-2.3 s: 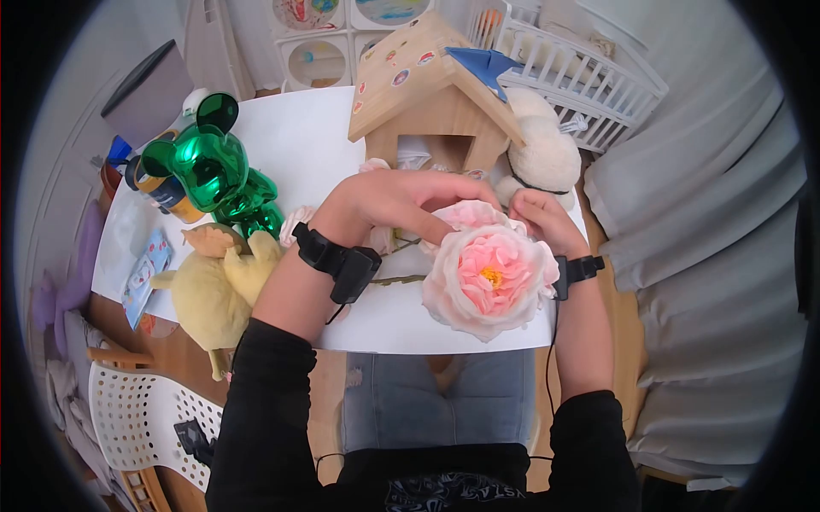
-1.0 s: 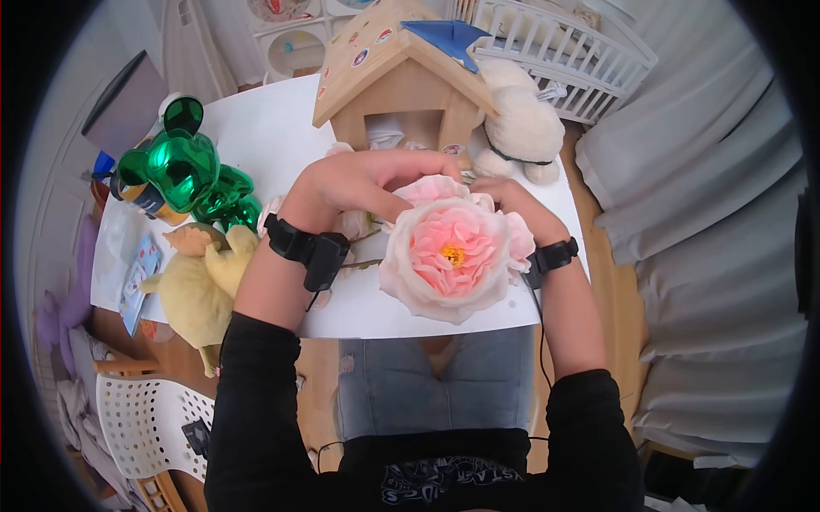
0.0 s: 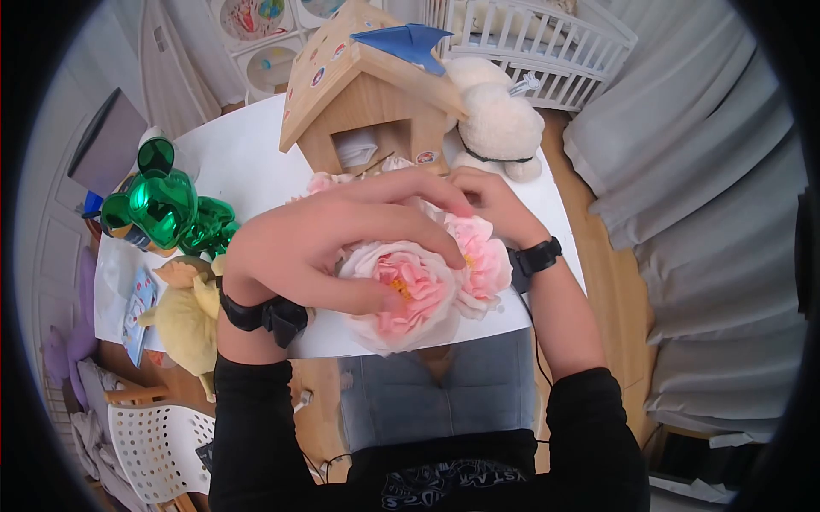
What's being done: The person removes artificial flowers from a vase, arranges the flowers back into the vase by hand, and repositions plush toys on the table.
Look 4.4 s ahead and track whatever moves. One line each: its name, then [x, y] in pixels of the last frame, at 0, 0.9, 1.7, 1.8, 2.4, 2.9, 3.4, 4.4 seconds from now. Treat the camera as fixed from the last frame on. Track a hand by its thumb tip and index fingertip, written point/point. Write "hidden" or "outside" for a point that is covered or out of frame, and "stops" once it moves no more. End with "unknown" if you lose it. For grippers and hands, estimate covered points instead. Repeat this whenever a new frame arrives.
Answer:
bunch of pink artificial roses: [420, 275] [436, 262] [437, 257] [442, 253] [438, 237] [428, 251] [431, 249] [374, 288]
pink artificial rose: [391, 166] [391, 166] [359, 165] [378, 167] [455, 144] [543, 153] [727, 329] [406, 346]
left hand: [384, 298]/[444, 261] [385, 314]/[391, 287] [375, 278]/[412, 307] [379, 275]/[432, 305] [378, 290]/[469, 266] [393, 282]/[486, 241] [391, 290]/[480, 233] [412, 254]/[465, 215]
right hand: [453, 208]/[441, 195] [437, 220]/[424, 203] [444, 216]/[432, 198] [441, 229]/[429, 205] [439, 210]/[428, 196] [471, 179]/[467, 149] [599, 326]/[549, 228] [436, 314]/[434, 304]

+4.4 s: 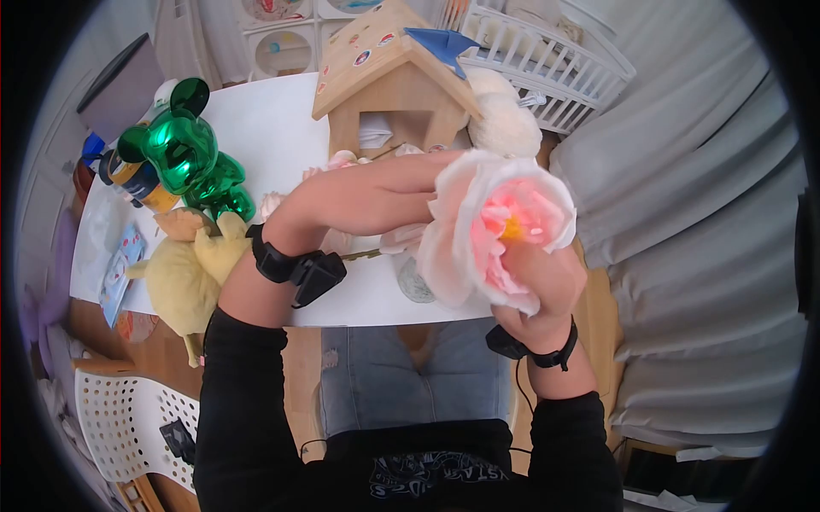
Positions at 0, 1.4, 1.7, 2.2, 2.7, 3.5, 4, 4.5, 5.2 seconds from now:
bunch of pink artificial roses: [410, 237] [466, 212] [461, 213] [462, 217] [463, 220] [501, 192] [510, 232] [516, 236] [516, 222]
pink artificial rose: [497, 230] [456, 279] [474, 270] [464, 276] [462, 276] [493, 266] [463, 288] [464, 260] [467, 290]
left hand: [452, 207]/[492, 185] [459, 237]/[513, 208] [448, 273]/[515, 206] [420, 271]/[505, 210] [419, 272]/[504, 212] [503, 295]/[519, 220] [476, 274]/[473, 248] [464, 277]/[513, 275] [448, 268]/[522, 250]
right hand: [464, 263]/[477, 241] [461, 198]/[452, 176] [457, 212]/[447, 179] [474, 203]/[451, 181] [458, 198]/[444, 178] [453, 197]/[446, 189] [446, 201]/[440, 197] [446, 201]/[440, 200] [453, 205]/[438, 191]

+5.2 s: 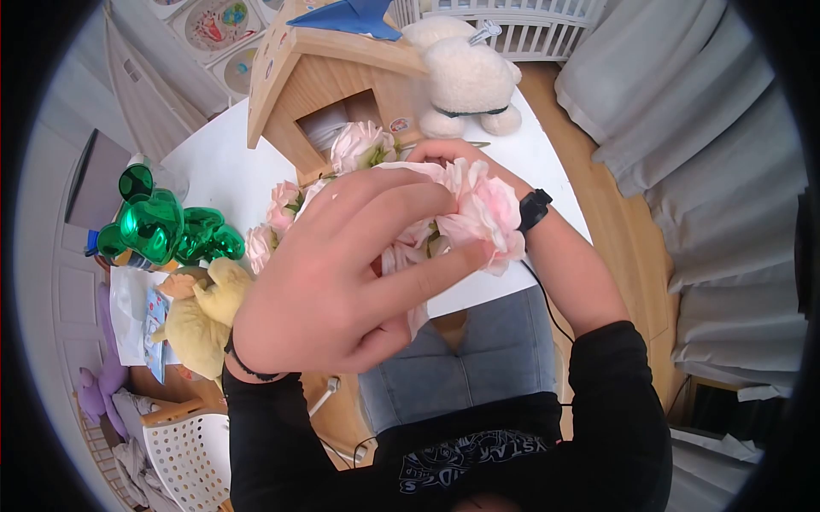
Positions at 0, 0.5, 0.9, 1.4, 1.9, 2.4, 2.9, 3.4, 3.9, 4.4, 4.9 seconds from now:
bunch of pink artificial roses: [461, 211] [454, 213] [450, 195] [442, 190] [449, 191] [450, 206] [450, 206] [453, 209] [442, 203] [434, 202] [402, 217]
pink artificial rose: [413, 314] [414, 309] [415, 305] [428, 297] hidden hidden hidden hidden [402, 309] [404, 307] [390, 309]
pink artificial rose: [361, 147] [361, 150] [362, 147] [369, 139] [368, 141] [367, 144] [372, 140] [709, 93] [642, 285] [534, 284] [483, 253]
left hand: [385, 291]/[473, 251] [439, 288]/[443, 248] [389, 304]/[456, 216] [388, 308]/[454, 233] [418, 311]/[411, 299] [416, 287]/[428, 255] [392, 314]/[430, 261] [385, 315]/[426, 261] [389, 311]/[425, 258] [393, 309]/[428, 246] [383, 312]/[426, 240]
right hand: [424, 184]/[404, 173] [422, 193]/[405, 174] [421, 185]/[404, 171] [420, 188]/[405, 170] [419, 183]/[404, 170] [421, 192]/[405, 174] [422, 196]/[404, 169] [675, 169]/[674, 95] [510, 275]/[512, 213] [474, 241]/[478, 191] [443, 291]/[475, 214]

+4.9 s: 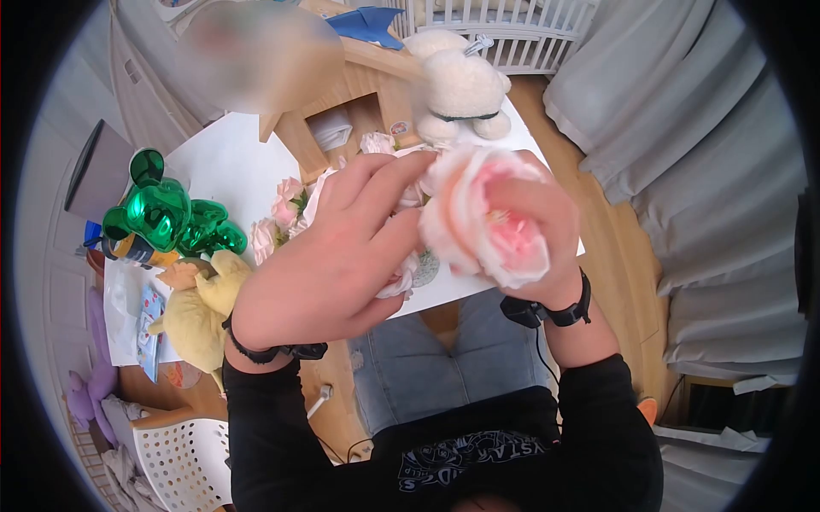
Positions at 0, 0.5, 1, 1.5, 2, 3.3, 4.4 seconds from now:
bunch of pink artificial roses: [413, 192] [433, 183] [421, 183] [413, 188] [407, 183] [418, 174] [423, 173]
pink artificial rose: [400, 275] [391, 271] [381, 271] [380, 279] [385, 285] [378, 271] [381, 256]
pink artificial rose: [484, 218] [448, 258] [456, 264] [444, 267] [446, 271] [444, 275] [447, 260]
left hand: [392, 282]/[434, 210] [400, 286]/[416, 233] [375, 216]/[385, 190] [373, 227]/[390, 179] [372, 232]/[393, 162] [385, 199]/[389, 163] [409, 254]/[402, 220]
right hand: [449, 256]/[476, 185] [452, 275]/[451, 251] [463, 259]/[458, 224] [454, 254]/[458, 234] [448, 268]/[447, 231] [437, 276]/[435, 243] [407, 153]/[398, 155]

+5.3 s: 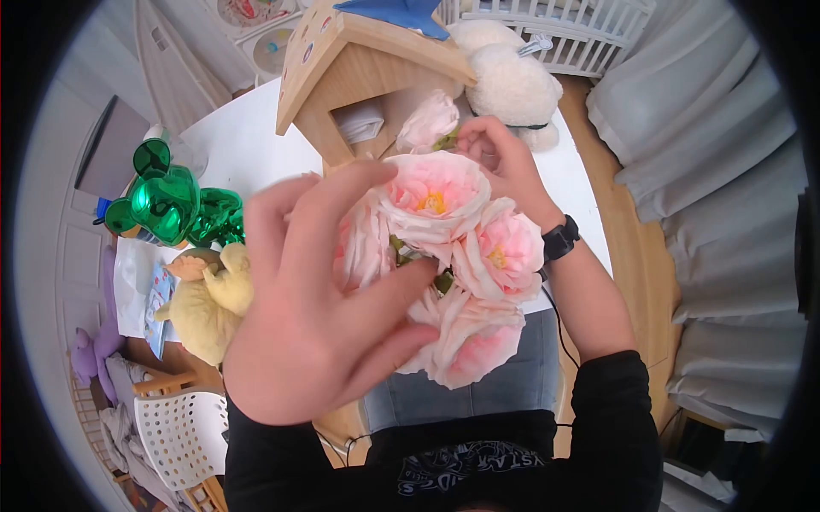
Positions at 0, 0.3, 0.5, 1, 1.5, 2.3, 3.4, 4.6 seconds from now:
bunch of pink artificial roses: [442, 218] [435, 223] [432, 228] [408, 211] [358, 210] [338, 213] [455, 240] hidden
pink artificial rose: [416, 352] [411, 347] [408, 344] [381, 300] [368, 323] [347, 361] [335, 344] [352, 260]
pink artificial rose: [474, 339] [468, 343] [462, 350] [460, 352] [440, 375] [407, 396] [406, 380] [422, 269]
pink artificial rose: [429, 124] [486, 85] hidden hidden hidden [203, 441] [172, 449] [80, 337]
left hand: [428, 337]/[406, 275] [419, 361]/[404, 282] [404, 380]/[402, 309] [390, 360]/[409, 305] [391, 386]/[419, 315] [357, 387]/[382, 332] [370, 290]/[389, 221] [324, 224]/[413, 181]
right hand: [465, 159]/[460, 138] [511, 128]/[514, 105] [749, 122]/[743, 89] [474, 221]/[475, 115] [386, 325]/[392, 234] [391, 365]/[403, 307] [503, 307]/[565, 234] [422, 199]/[404, 143]

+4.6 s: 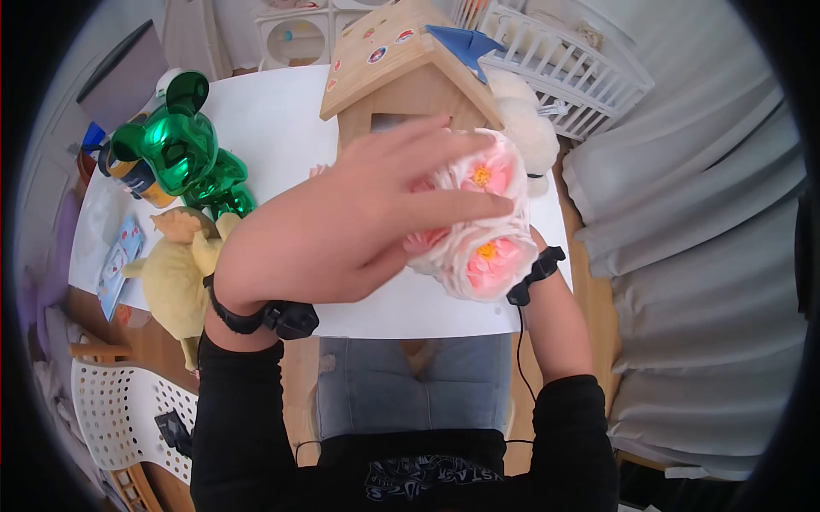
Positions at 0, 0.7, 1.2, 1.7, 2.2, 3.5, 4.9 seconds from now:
bunch of pink artificial roses: hidden hidden hidden [547, 245] hidden [481, 166] [479, 182]
pink artificial rose: [428, 243] [431, 231] [439, 244] [437, 227] [435, 207] [470, 271] [459, 284]
pink artificial rose: [489, 259] [485, 281] [487, 279] [494, 279] [494, 285] [532, 283] [529, 311]
pink artificial rose: [484, 173] [502, 198] [505, 196] [512, 197] [513, 202] [531, 198] [530, 225]
long-stemmed pink rosebud sprig: hidden hidden hidden [336, 124] [370, 87] [382, 108] [620, 88]
left hand: [401, 208]/[502, 193] [397, 201]/[480, 188] [411, 212]/[499, 219] [391, 204]/[486, 183] [400, 271]/[500, 239] [439, 244]/[504, 234] [459, 284]/[487, 248]
right hand: [451, 213]/[440, 163] [465, 225]/[449, 193] [461, 196]/[445, 172] [482, 196]/[464, 176] [482, 189]/[472, 175] [497, 183]/[474, 170] [523, 188]/[514, 165]

